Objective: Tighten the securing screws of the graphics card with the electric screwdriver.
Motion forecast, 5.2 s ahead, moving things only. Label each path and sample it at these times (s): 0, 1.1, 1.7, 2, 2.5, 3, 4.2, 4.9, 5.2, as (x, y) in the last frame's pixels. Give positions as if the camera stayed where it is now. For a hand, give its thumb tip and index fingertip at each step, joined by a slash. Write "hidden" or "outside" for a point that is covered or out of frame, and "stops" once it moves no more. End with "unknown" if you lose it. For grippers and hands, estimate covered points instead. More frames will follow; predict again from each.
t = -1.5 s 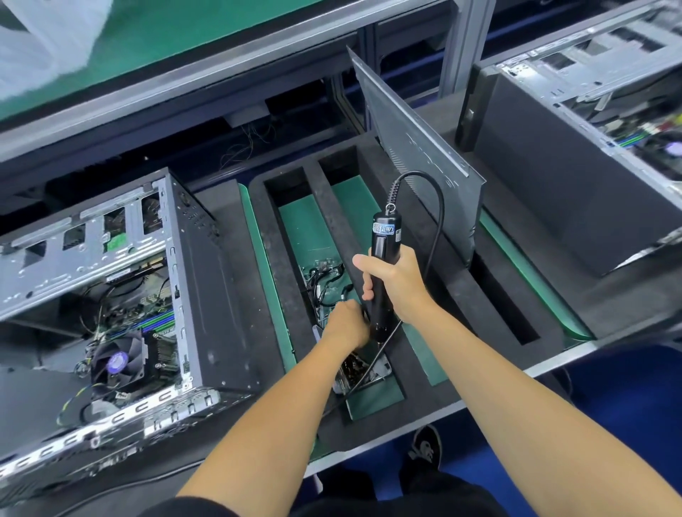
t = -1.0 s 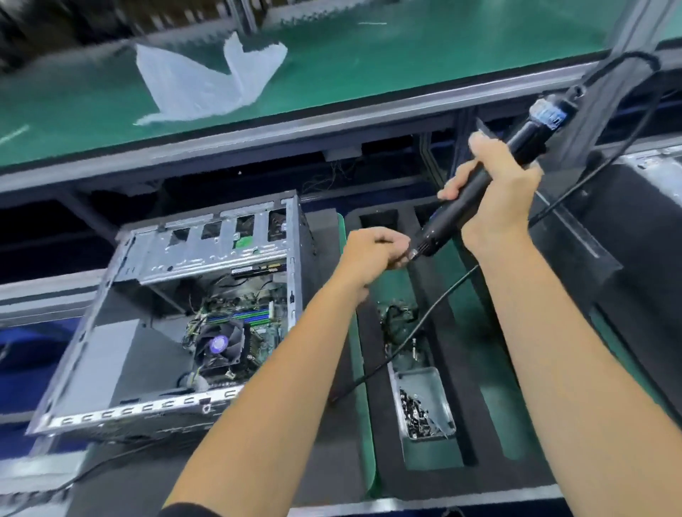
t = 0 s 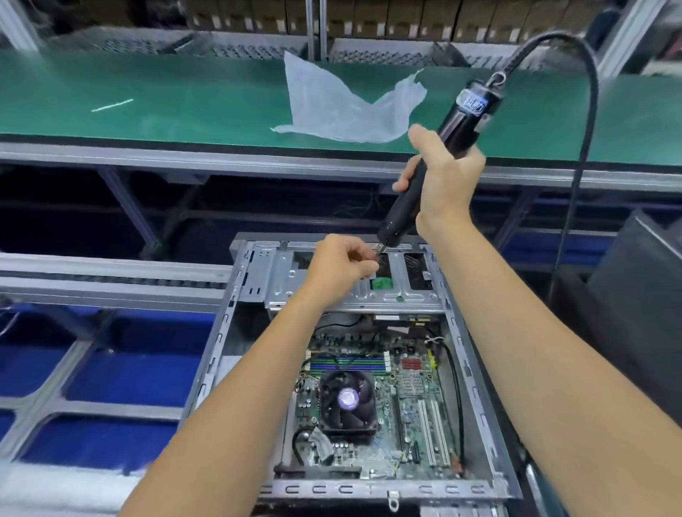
black electric screwdriver: (439, 162) (400, 205) (388, 208) (392, 212) (627, 191) outside (667, 455) stops
small screw: (377, 257) (374, 291) (375, 293) hidden hidden hidden hidden hidden hidden
left hand: (374, 265)/(374, 260) (373, 293)/(374, 288) (372, 293)/(373, 291) (375, 295)/(371, 293) (374, 289)/(385, 290) (592, 410)/(589, 410) (529, 466)/(524, 461) (533, 482)/(528, 473) (555, 474)/(544, 467)
right hand: (408, 131)/(431, 148) (368, 183)/(383, 197) (355, 195)/(371, 210) (356, 199)/(377, 215) (578, 160)/(593, 176) outside (642, 417)/(651, 439) (643, 419)/(658, 439) (642, 419)/(660, 438)

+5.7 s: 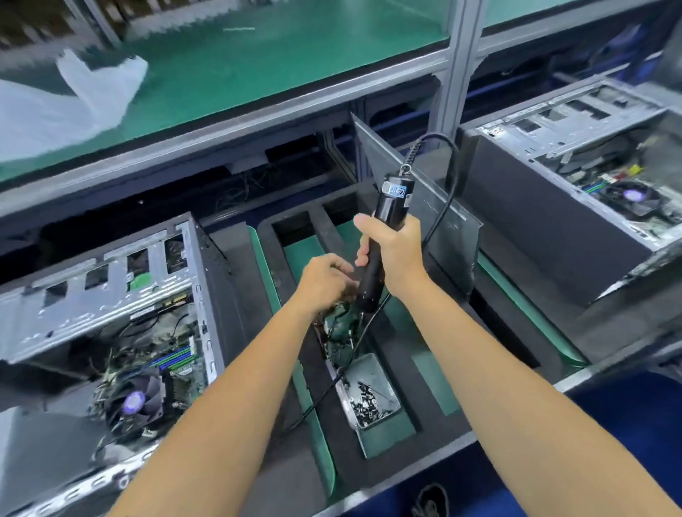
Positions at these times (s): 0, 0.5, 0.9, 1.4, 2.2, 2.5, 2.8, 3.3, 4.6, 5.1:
black electric screwdriver: (384, 241) (152, 92) (34, 138) (96, 146) (97, 163) (97, 169) (104, 183) (108, 186) (121, 166) (121, 184)
small screw: hidden (171, 228) (114, 253) (139, 256) (165, 261) (162, 263) (167, 267) hidden hidden hidden
left hand: (343, 287)/(351, 279) (159, 228)/(162, 217) (105, 265)/(115, 255) (145, 258)/(137, 248) (165, 265)/(160, 261) (161, 265)/(153, 251) (167, 261)/(158, 263) (172, 268)/(166, 268) (173, 269)/(172, 270) (176, 268)/(166, 267)
right hand: (354, 219)/(368, 235) (89, 47)/(130, 68) outside/(11, 115) (40, 117)/(75, 125) (45, 144)/(73, 151) (45, 155)/(77, 161) (57, 172)/(86, 179) (59, 177)/(94, 188) (71, 147)/(96, 160) (70, 170)/(103, 178)

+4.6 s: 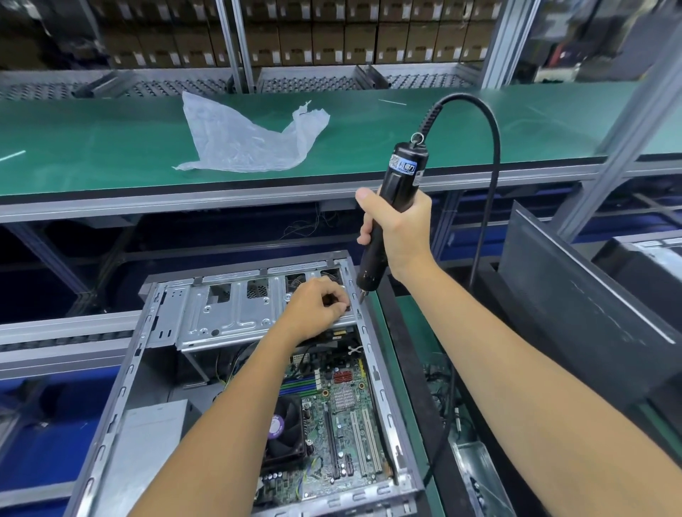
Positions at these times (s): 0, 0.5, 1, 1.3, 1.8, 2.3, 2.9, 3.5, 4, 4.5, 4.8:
black electric screwdriver: (390, 216) (370, 228) (363, 224) (357, 226) (359, 230) (353, 230) (356, 233) (370, 228) (363, 226) stops
right hand: (359, 192)/(372, 206) (338, 207)/(352, 218) (383, 181)/(350, 193) (354, 192)/(344, 199) (369, 199)/(334, 208) (370, 188)/(328, 210) (326, 220)/(338, 231) (337, 205)/(349, 224) (335, 202)/(347, 213) (329, 208)/(342, 223) (330, 211)/(340, 225)

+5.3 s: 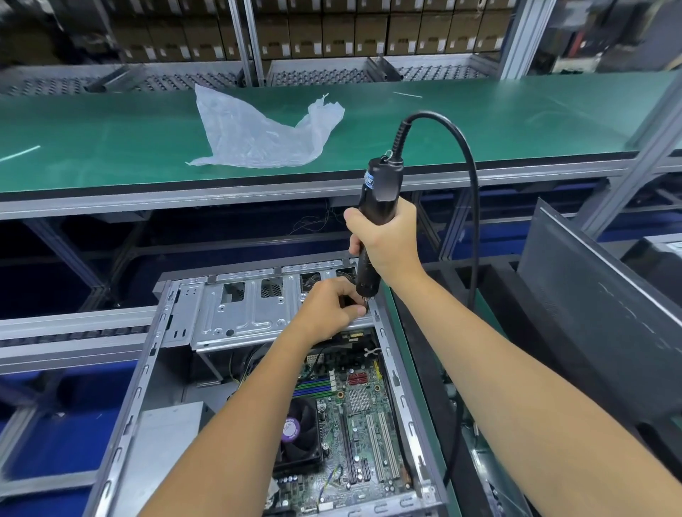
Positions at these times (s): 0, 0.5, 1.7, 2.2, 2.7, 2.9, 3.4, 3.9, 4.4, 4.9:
right hand: (347, 212)/(358, 225) (386, 180)/(346, 209) (404, 176)/(365, 198) (393, 190)/(357, 201) (394, 169)/(356, 202) (343, 207)/(362, 210) (352, 201)/(367, 212) (356, 205)/(370, 218) (344, 207)/(362, 219) (344, 214)/(359, 225)

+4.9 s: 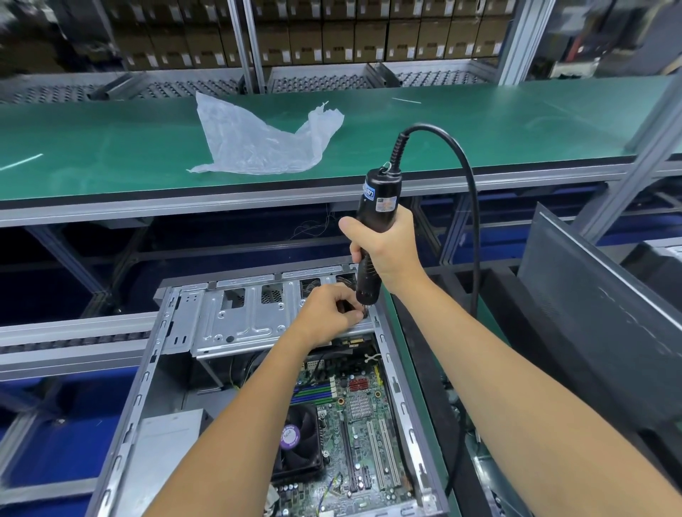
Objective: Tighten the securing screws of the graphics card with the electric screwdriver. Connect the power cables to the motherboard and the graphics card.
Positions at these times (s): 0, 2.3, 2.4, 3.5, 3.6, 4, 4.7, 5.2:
black electric screwdriver: (375, 235) (424, 371) stops
black power cable bundle: hidden hidden hidden (458, 404) (458, 404) (458, 404) (471, 411) (485, 341)
left hand: (361, 313)/(364, 313) (413, 327)/(407, 326) unknown

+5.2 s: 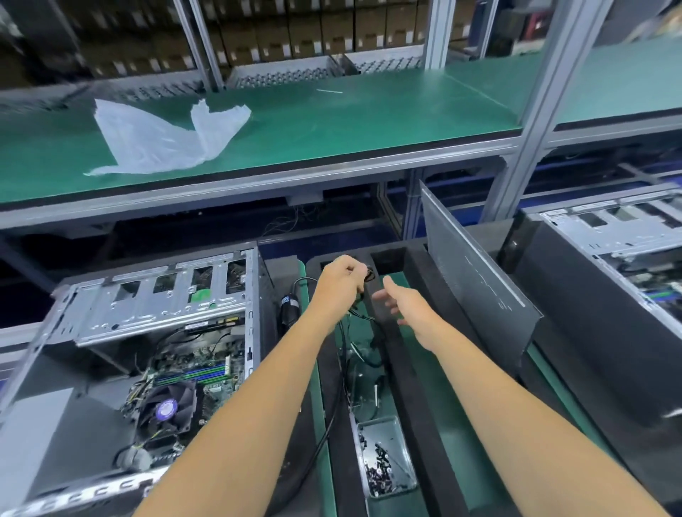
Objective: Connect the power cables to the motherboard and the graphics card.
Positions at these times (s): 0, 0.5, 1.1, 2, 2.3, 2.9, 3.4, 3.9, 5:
black power cable bundle: (360, 311) (316, 267) (173, 289) (172, 353) (186, 345) (212, 348) (222, 352) (232, 344) (238, 357)
left hand: (361, 266)/(365, 276) (276, 203)/(284, 210) (115, 214)/(121, 225) (110, 303)/(116, 339) (148, 320)/(164, 324) (191, 323)/(204, 332) (207, 316)/(207, 322) (212, 327)/(220, 328) (232, 368)/(235, 369)
right hand: (386, 275)/(371, 297) (333, 237)/(317, 277) (121, 293)/(118, 312) (162, 354)/(164, 327) (188, 334)/(174, 321) (203, 325)/(197, 311) (218, 313)/(202, 308) (229, 316)/(209, 316) (231, 295)/(221, 304)

